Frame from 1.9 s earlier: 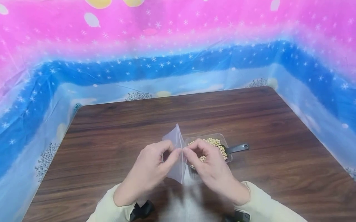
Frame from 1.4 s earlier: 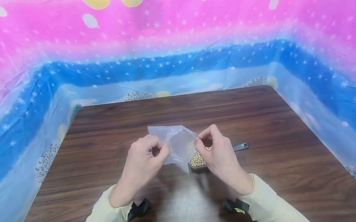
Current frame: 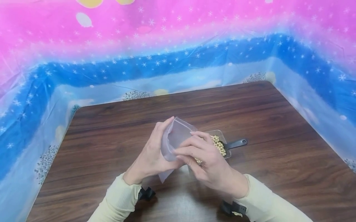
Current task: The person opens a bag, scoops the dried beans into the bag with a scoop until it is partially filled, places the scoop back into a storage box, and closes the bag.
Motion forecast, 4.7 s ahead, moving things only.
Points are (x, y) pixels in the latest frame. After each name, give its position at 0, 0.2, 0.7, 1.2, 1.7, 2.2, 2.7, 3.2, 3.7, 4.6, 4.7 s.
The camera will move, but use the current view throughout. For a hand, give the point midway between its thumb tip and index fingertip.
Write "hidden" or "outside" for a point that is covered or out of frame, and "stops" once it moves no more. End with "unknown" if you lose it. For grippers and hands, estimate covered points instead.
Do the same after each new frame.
clear plastic zip bag: (174, 146) (175, 142) (164, 150) (165, 150) (164, 151) (167, 151) (171, 152) stops
black plastic scoop: (229, 146) (229, 146) (229, 146) (228, 144) (225, 140) (225, 136) (223, 119) (214, 120) (212, 121) (209, 120) (208, 120)
left hand: (176, 139) (176, 139) (163, 132) (164, 137) (163, 137) (166, 138) (171, 138) stops

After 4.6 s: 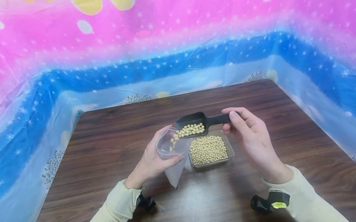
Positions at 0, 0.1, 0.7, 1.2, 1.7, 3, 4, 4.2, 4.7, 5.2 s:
black plastic scoop: (197, 124) (197, 124) (213, 120) (231, 136) (223, 143) (226, 124) (196, 125) (198, 124) (201, 123) (201, 128)
right hand: (221, 114) (220, 114) (235, 111) (234, 122) (230, 131) (241, 119) (216, 113) (217, 112) (220, 111) (218, 115)

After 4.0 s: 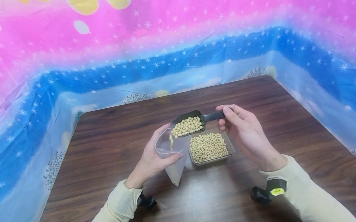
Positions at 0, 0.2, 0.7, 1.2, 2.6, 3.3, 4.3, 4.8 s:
black plastic scoop: (194, 123) (195, 122) (197, 121) (197, 125) (221, 145) (223, 143) (220, 121) (193, 120)
left hand: (173, 138) (173, 139) (173, 139) (173, 139) (166, 141) (166, 142) (168, 140) (168, 141)
right hand: (214, 110) (216, 109) (218, 108) (216, 113) (228, 136) (233, 133) (238, 116) (215, 109)

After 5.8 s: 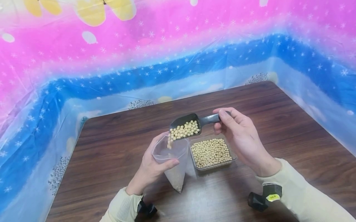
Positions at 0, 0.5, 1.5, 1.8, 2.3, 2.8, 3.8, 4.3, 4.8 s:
black plastic scoop: (190, 125) (190, 124) (189, 135) (212, 122) (228, 142) (225, 144) (225, 146) (230, 132) (220, 122)
right hand: (211, 113) (210, 113) (205, 123) (227, 109) (228, 126) (232, 130) (238, 135) (244, 126) (240, 117)

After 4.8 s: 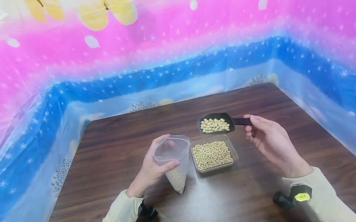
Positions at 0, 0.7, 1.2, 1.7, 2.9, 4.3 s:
black plastic scoop: (221, 123) (193, 131) (194, 130) (193, 131) (230, 142) (223, 148)
right hand: (240, 119) (218, 120) (217, 120) (217, 121) (231, 129) (235, 138)

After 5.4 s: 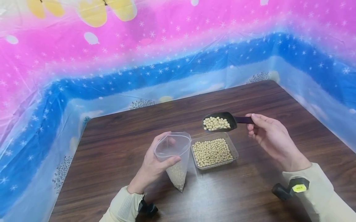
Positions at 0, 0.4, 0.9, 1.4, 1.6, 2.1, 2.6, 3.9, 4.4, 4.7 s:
black plastic scoop: (224, 121) (207, 119) (195, 125) (194, 126) (194, 126) (195, 124) (194, 126) (226, 139) (224, 141) (220, 145)
right hand: (242, 117) (231, 116) (219, 116) (219, 116) (219, 116) (220, 114) (218, 116) (226, 126) (231, 127) (229, 131)

